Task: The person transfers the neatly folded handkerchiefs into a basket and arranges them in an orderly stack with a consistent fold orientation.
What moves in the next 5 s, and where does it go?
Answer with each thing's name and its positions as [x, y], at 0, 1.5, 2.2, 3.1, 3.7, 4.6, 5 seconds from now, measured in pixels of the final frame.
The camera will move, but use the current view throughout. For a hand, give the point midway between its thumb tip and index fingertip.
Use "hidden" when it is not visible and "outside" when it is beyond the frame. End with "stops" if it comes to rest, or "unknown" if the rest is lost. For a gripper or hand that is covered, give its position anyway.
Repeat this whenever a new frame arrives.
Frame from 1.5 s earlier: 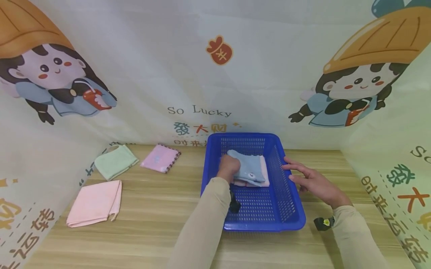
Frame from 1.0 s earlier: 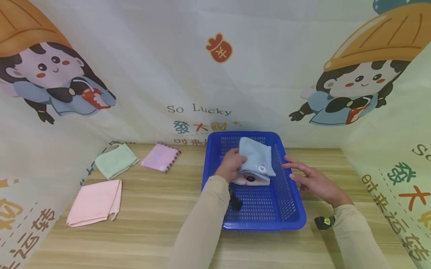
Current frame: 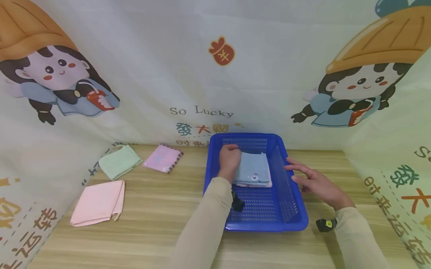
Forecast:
left hand: [231, 148] [190, 136] [162, 148] [148, 153] [150, 159] [153, 164] [150, 161]

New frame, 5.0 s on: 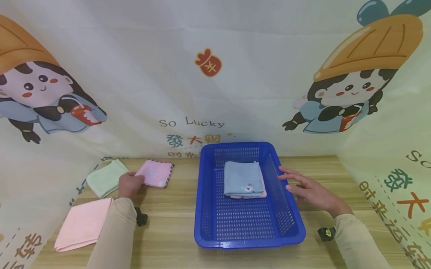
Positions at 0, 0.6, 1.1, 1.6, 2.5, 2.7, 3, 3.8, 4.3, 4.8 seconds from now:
pink folded handkerchief with checkered trim: [156, 173] [157, 172] [156, 172] [156, 171] [154, 166] [153, 165] [152, 162] [160, 153] [169, 149] [177, 144]
left hand: [141, 174] [143, 171] [142, 172] [139, 171] [141, 165] [140, 164] [140, 160] [145, 149] [152, 142] [160, 136]

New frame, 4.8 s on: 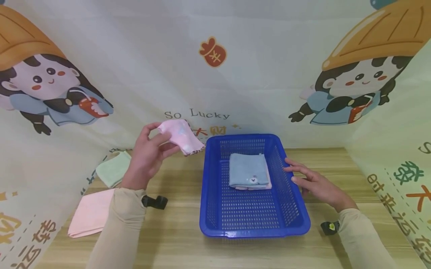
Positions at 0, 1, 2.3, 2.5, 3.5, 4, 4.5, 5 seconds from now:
pink folded handkerchief with checkered trim: [181, 136] [196, 130] [243, 131] [246, 131] [253, 151] [252, 157] [248, 163] [248, 166]
left hand: [166, 128] [180, 121] [222, 118] [227, 120] [235, 139] [236, 149] [227, 154] [227, 157]

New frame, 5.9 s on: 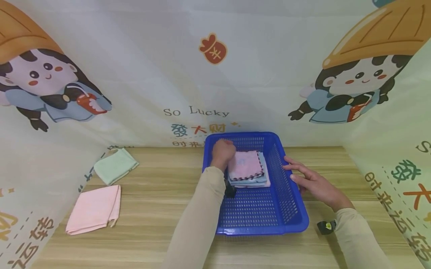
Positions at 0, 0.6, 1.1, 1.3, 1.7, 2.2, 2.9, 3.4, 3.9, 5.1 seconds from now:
left hand: [226, 145] [227, 128] [219, 119] [217, 119] [201, 120] [175, 131] [129, 142] [95, 157] [72, 174] [75, 206]

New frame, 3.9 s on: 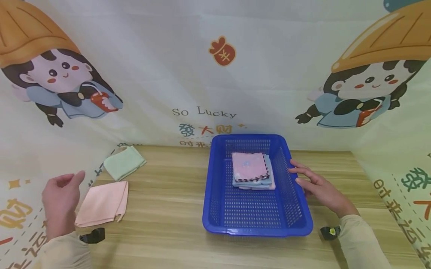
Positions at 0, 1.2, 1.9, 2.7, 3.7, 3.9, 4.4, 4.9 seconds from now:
plain peach-pink folded handkerchief: [104, 203] [104, 203] [108, 200] [104, 201] [103, 198] [103, 196] [101, 191] [105, 179]
left hand: [84, 169] [85, 199] [90, 211] [88, 207] [85, 200] [85, 197] [82, 189] [86, 175]

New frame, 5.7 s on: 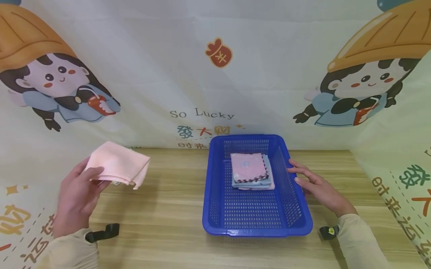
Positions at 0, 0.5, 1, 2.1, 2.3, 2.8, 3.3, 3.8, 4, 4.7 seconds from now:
plain peach-pink folded handkerchief: [119, 164] [129, 154] [141, 146] [166, 136] [173, 134] [192, 133] [210, 132] [226, 136] [232, 138] [246, 141]
left hand: [105, 157] [115, 148] [127, 139] [151, 127] [156, 126] [173, 123] [188, 122] [205, 124] [211, 125] [226, 128]

